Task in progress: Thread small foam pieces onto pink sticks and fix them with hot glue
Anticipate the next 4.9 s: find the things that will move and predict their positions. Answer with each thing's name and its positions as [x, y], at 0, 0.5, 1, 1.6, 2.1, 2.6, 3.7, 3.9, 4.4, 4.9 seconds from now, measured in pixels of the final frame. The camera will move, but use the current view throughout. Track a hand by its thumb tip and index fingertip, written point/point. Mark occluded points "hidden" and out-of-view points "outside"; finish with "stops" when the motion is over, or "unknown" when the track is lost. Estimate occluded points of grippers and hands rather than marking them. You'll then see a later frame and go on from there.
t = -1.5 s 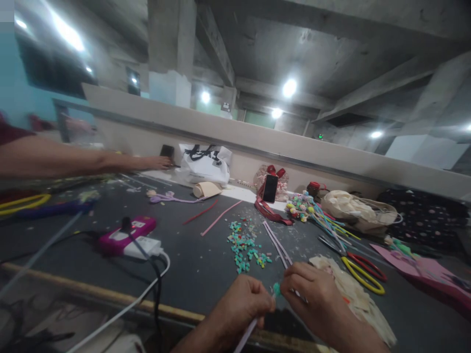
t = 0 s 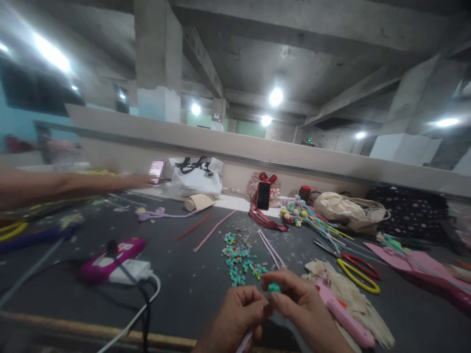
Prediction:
pink stick with teal foam flower: [255, 323] [254, 320] [242, 297] [229, 305] [234, 303] [242, 304] [253, 310] [255, 312] [258, 315] [257, 316]
left hand: [271, 299]/[260, 316] [269, 295]/[261, 310] [250, 269]/[247, 286] [247, 270]/[244, 287] [252, 275]/[246, 294] [260, 278]/[256, 297] [263, 301]/[259, 308] [263, 299]/[260, 310] [267, 299]/[257, 313] [262, 302]/[260, 315]
right hand: [271, 299]/[263, 284] [277, 290]/[272, 264] [272, 290]/[259, 271] [262, 299]/[253, 302] [309, 310]/[309, 318] [304, 317]/[298, 309] [270, 298]/[263, 286] [273, 308]/[261, 278] [271, 304]/[259, 292] [273, 307]/[262, 272]

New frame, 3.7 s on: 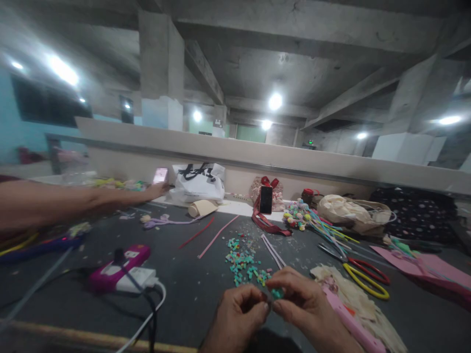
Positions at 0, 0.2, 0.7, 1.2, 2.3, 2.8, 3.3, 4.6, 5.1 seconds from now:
pink stick with teal foam flower: [258, 318] [261, 320] [263, 323] [262, 324] [222, 310] [225, 310] [246, 313] [216, 302] [305, 307]
pink hot glue gun: [347, 316] [347, 316] [347, 316] [347, 316] [347, 316] [347, 316] [340, 311] [353, 294] [361, 295]
left hand: [268, 308]/[265, 315] [269, 307]/[266, 318] [273, 306]/[262, 321] [267, 309]/[266, 323] [240, 271]/[239, 283] [245, 273]/[239, 287] [262, 288]/[261, 296] [236, 266]/[235, 275] [317, 268]/[316, 275]
right hand: [275, 305]/[268, 292] [279, 315]/[266, 285] [277, 311]/[264, 299] [279, 314]/[267, 278] [286, 288]/[288, 293] [314, 278]/[315, 286] [351, 323]/[349, 323] [357, 302]/[349, 295] [363, 303]/[350, 301]

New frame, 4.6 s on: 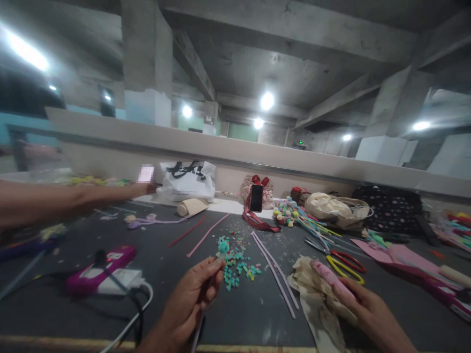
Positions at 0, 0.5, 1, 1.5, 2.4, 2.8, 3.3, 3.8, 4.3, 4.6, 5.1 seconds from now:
pink stick with teal foam flower: [206, 297] [291, 297] [296, 291] [301, 285] [284, 293] [248, 292] [224, 298] [220, 299] [220, 299] [219, 300] [223, 302]
pink hot glue gun: [333, 282] [340, 283] [368, 278] [354, 277] [307, 275] [299, 276] [278, 278] [273, 284] [274, 283] [276, 282] [263, 251]
left hand: [226, 262]/[225, 271] [303, 260]/[301, 267] unknown
right hand: [337, 290]/[331, 284] [342, 290]/[332, 290] [365, 280]/[358, 292] [350, 275]/[343, 287] [304, 275]/[302, 292] [299, 273]/[297, 294] [281, 273]/[277, 295] [276, 282]/[274, 304] [275, 282]/[272, 301] [279, 281]/[272, 292] [250, 269]/[253, 259]

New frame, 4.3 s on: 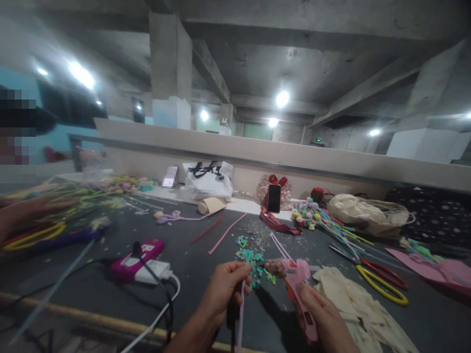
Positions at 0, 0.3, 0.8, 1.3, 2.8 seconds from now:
pink hot glue gun: [300, 290] [302, 289] [288, 254] [276, 255] [293, 259]
right hand: [299, 288]/[296, 308] [304, 288]/[296, 299] [272, 272]/[274, 261] [260, 268]/[263, 264] [281, 265]/[279, 258]

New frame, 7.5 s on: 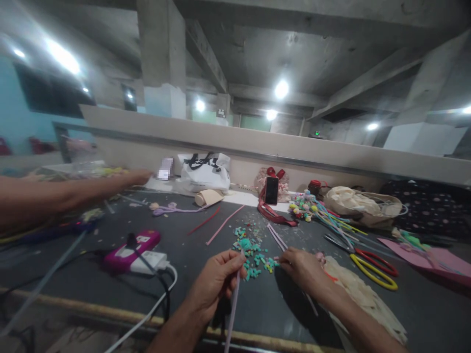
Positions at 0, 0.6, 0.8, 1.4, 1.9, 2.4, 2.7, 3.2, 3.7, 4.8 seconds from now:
pink stick with teal foam flower: [235, 294] [240, 297] [245, 296] [246, 290] [246, 290] [249, 294] [250, 295] [250, 290] [251, 298] [251, 302]
small green foam piece: hidden [276, 259] [275, 258] [254, 265] [250, 263] [257, 267] [258, 260] [263, 265] [267, 260] hidden
left hand: [246, 255]/[243, 272] [250, 259]/[249, 276] [254, 262]/[252, 278] [252, 259]/[250, 272] [249, 256]/[249, 274] [256, 262]/[254, 281] [254, 261]/[254, 281] [254, 265]/[255, 283] [256, 271]/[261, 281] [259, 276]/[263, 287]
right hand: [285, 264]/[283, 268] [281, 261]/[278, 262] [278, 260]/[276, 259] [259, 268]/[256, 264] [254, 264]/[253, 265] [259, 268]/[260, 275] [262, 258]/[258, 262] [267, 268]/[266, 275] [272, 261]/[271, 268] [266, 264]/[265, 272]

